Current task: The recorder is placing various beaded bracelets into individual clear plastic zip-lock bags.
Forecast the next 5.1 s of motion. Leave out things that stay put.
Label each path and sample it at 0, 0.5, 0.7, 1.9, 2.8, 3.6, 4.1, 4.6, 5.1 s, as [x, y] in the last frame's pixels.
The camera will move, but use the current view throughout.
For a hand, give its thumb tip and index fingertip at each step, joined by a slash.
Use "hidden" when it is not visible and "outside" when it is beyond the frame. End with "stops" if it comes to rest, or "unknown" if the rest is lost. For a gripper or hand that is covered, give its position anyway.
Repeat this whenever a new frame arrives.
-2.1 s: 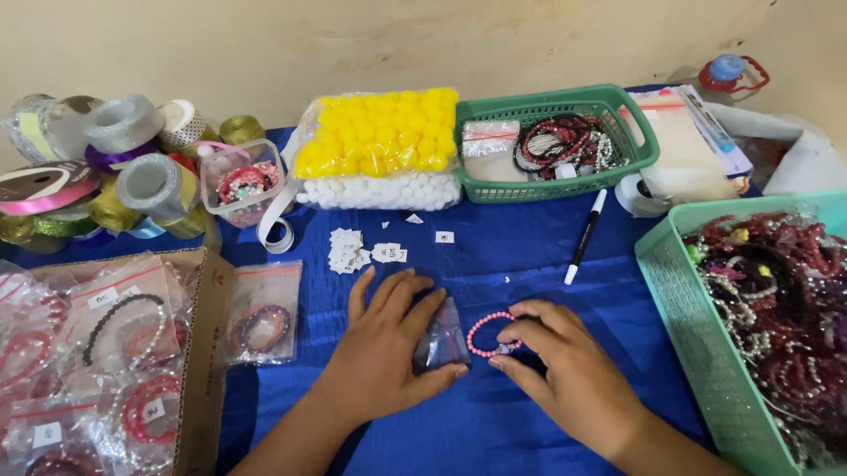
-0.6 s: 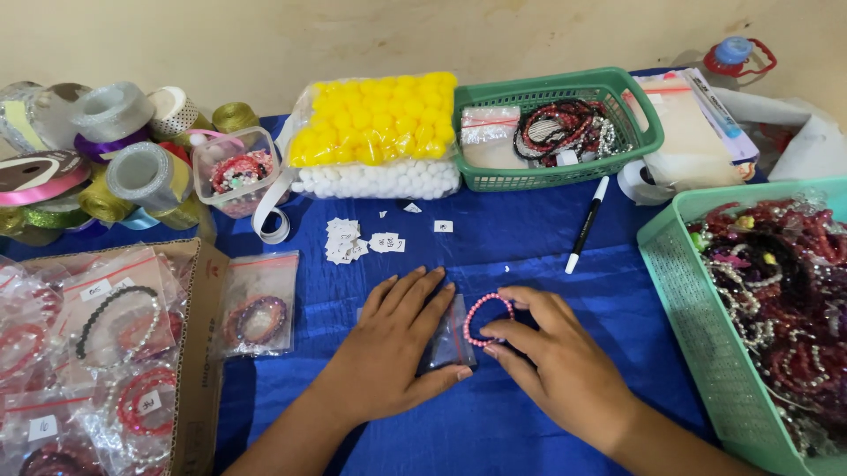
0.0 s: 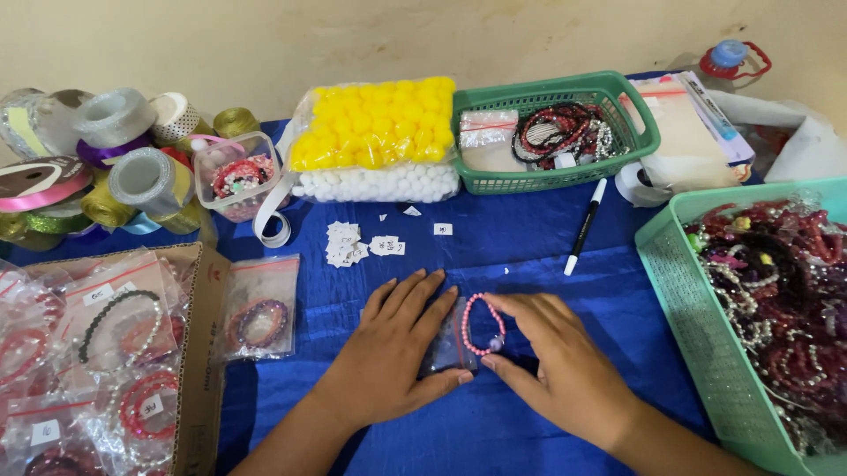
pink beaded bracelet: [483, 324] [470, 342] [471, 341] [458, 345] [458, 339] [465, 375] [457, 368] [471, 380] [460, 383]
small clear zip-lock bag: [450, 338] [450, 338] [451, 338] [462, 337] [446, 350] [459, 360] [453, 351] [461, 357] [457, 357]
left hand: [466, 377]/[449, 290] [466, 380]/[455, 295] [467, 380]/[447, 289] [479, 378]/[452, 294] [442, 320]/[445, 321] [435, 322]/[430, 297] [446, 347]/[448, 327] [445, 359]/[447, 330] [430, 351]/[444, 323]
right hand: [488, 360]/[490, 297] [492, 364]/[473, 326] [495, 359]/[499, 304] [488, 338]/[486, 312] [489, 325]/[490, 281] [497, 317]/[498, 289] [479, 341]/[475, 323] [490, 340]/[480, 323] [477, 359]/[472, 329]

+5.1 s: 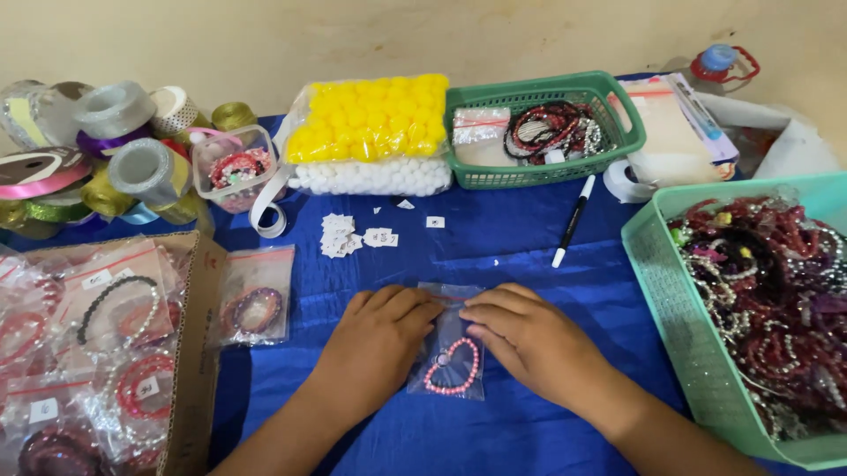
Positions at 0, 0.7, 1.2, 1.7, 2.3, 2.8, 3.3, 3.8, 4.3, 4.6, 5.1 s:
pink beaded bracelet: [453, 368] [442, 397] [440, 397] [443, 395] [442, 396] [441, 400] [437, 401] [443, 397] [443, 394] [444, 397] [439, 401]
small clear zip-lock bag: [450, 342] [443, 365] [442, 363] [443, 364] [440, 364] stops
left hand: [425, 337]/[439, 310] [428, 369]/[427, 332] [420, 384]/[425, 333] [418, 386]/[420, 338] [428, 387]/[419, 327] [434, 385]/[426, 329] [439, 372]/[429, 326] [434, 357]/[418, 330] [418, 355]/[407, 329] [411, 340]/[400, 331] [422, 355]/[408, 334]
right hand: [470, 345]/[465, 316] [462, 372]/[448, 334] [461, 374]/[442, 331] [463, 350]/[439, 320] [457, 358]/[435, 325] [446, 364]/[441, 333] [444, 376]/[438, 332] [456, 357]/[445, 321] [477, 344]/[465, 319] [485, 347]/[472, 321] [451, 346]/[466, 328]

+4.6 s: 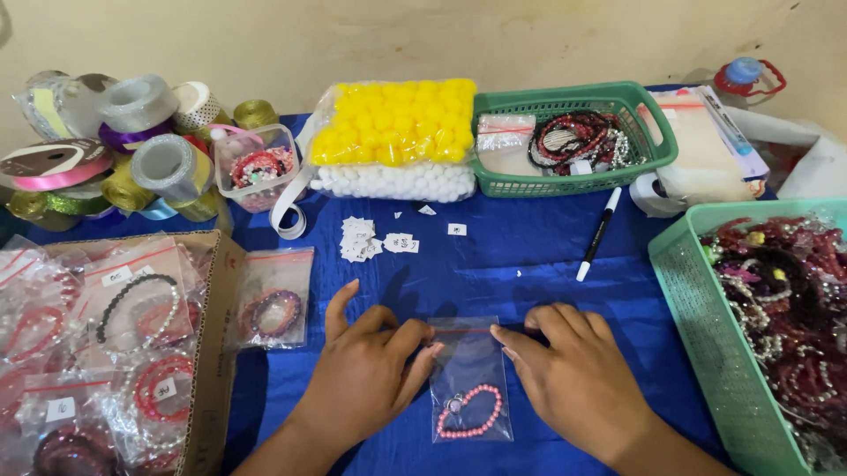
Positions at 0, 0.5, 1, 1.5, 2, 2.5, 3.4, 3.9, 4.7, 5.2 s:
pink beaded bracelet: [470, 411] [464, 415] [465, 413] [467, 414] [463, 410] [458, 412] [469, 404] [461, 387] [444, 391] [448, 380]
small clear zip-lock bag: [468, 379] [464, 382] [465, 380] [465, 381] [461, 377] [458, 379] [464, 373] [459, 355] [445, 359] [445, 350]
left hand: [436, 351]/[424, 341] [447, 367]/[433, 345] [439, 396]/[430, 343] [436, 406]/[422, 348] [433, 380]/[423, 345] [437, 373]/[430, 336] [430, 357]/[427, 329] [430, 356]/[423, 311] [430, 380]/[432, 358] [441, 384]/[433, 351]
right hand: [512, 360]/[498, 332] [477, 358]/[491, 339] [485, 385]/[494, 335] [491, 384]/[492, 336] [490, 361]/[488, 328] [472, 357]/[459, 323] [496, 351]/[481, 323] [491, 351]/[483, 309] [473, 391]/[462, 359] [475, 391]/[468, 352]

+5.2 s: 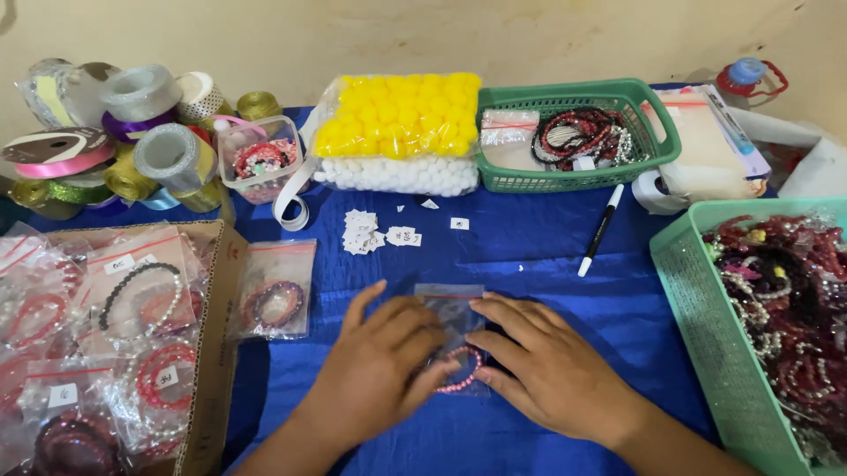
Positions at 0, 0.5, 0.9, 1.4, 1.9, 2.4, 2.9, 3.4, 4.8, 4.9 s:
pink beaded bracelet: [455, 369] [404, 327] [383, 335] [358, 344] [357, 338] [347, 308] hidden hidden [284, 291] [284, 291]
small clear zip-lock bag: [453, 340] [391, 301] [358, 286] [351, 318] [356, 309] [348, 279] [278, 272] [291, 273] stops
left hand: [449, 373]/[442, 340] [403, 342]/[396, 311] [372, 313]/[354, 308] [332, 318]/[311, 318] [332, 340]/[313, 356] [304, 319]/[295, 319] [268, 322]/[246, 278] [334, 346]/[292, 279] [505, 332]/[508, 303] [515, 347]/[516, 324]
right hand: [482, 380]/[476, 342] [478, 383]/[465, 324] [479, 387]/[468, 329] [470, 398]/[459, 342] [384, 378]/[371, 344] [368, 351]/[357, 328] [313, 320]/[290, 292] [342, 353]/[354, 274] [552, 332]/[559, 312] [578, 350]/[593, 344]

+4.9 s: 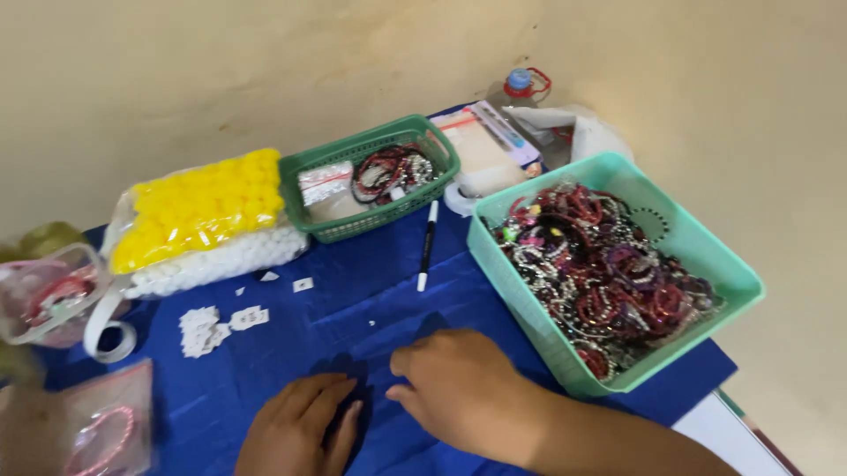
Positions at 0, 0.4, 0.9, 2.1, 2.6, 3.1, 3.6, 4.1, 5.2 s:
black beaded strand with yellow flower charm: [556, 235] [556, 235] [554, 226] [371, 346] [317, 399] [315, 406] [322, 414] [314, 415] [333, 419]
left hand: [355, 408]/[350, 384] [504, 355]/[505, 326] [549, 259]/[553, 233] [366, 377]/[373, 367] [294, 409]/[300, 398] [278, 414]/[284, 414] [246, 408]/[250, 421] [224, 412]/[253, 414] [292, 444]/[300, 445]
right hand: [397, 395]/[414, 381] [596, 253]/[583, 253] [572, 248]/[577, 232] [372, 344]/[371, 328] [337, 410]/[324, 377] [367, 352]/[361, 340] [360, 362]/[361, 346] [359, 370]/[359, 358] [349, 344]/[356, 349]

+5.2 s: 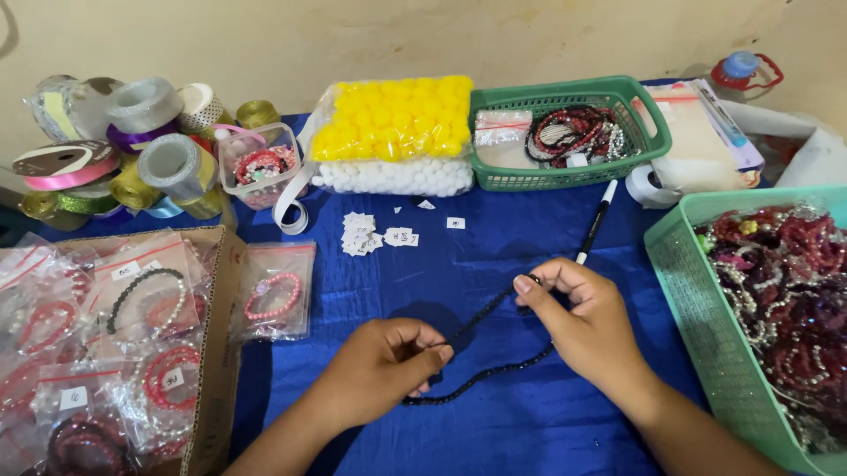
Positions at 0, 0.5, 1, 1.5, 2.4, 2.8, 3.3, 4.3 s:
black beaded strand with yellow flower charm: [483, 346] [458, 341] [464, 356] [454, 357] [458, 354] [459, 336] [449, 337] [438, 323]
left hand: [446, 353]/[447, 358] [402, 295]/[421, 302] [453, 340]/[477, 344] [455, 353]/[449, 349] [420, 327]/[429, 344] [416, 314]/[443, 309] [443, 341]/[460, 313] [403, 310]/[415, 321]
right hand: [523, 284]/[524, 291] [483, 339]/[488, 326] [464, 369]/[466, 336] [459, 378]/[461, 318] [503, 322]/[506, 318] [483, 331]/[496, 310] [467, 378]/[451, 358] [484, 344]/[475, 337]

